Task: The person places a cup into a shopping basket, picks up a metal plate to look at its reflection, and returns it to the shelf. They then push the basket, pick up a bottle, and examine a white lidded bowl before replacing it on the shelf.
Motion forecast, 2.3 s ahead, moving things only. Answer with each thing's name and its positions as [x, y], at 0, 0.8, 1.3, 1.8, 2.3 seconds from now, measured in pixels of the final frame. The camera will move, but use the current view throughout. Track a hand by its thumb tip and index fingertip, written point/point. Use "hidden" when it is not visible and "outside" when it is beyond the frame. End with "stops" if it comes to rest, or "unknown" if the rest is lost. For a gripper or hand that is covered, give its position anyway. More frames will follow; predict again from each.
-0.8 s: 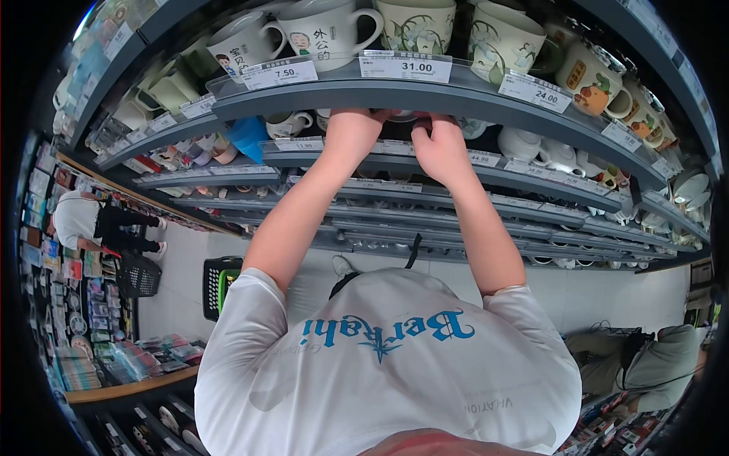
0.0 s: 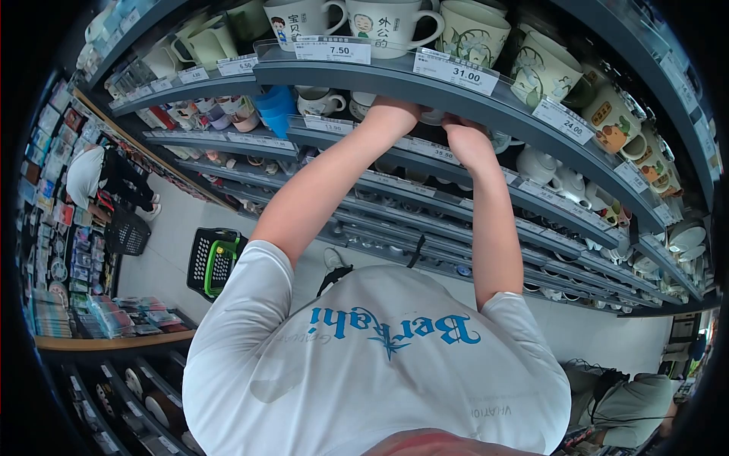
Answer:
left hand: [427, 100]/[424, 84] [420, 95]/[417, 84] [410, 110]/[411, 97] [381, 212]/[385, 207] [409, 242]/[412, 238]
right hand: [443, 120]/[443, 109] [446, 126]/[453, 103] [465, 167]/[452, 140] [437, 262]/[427, 254] [501, 200]/[517, 174]

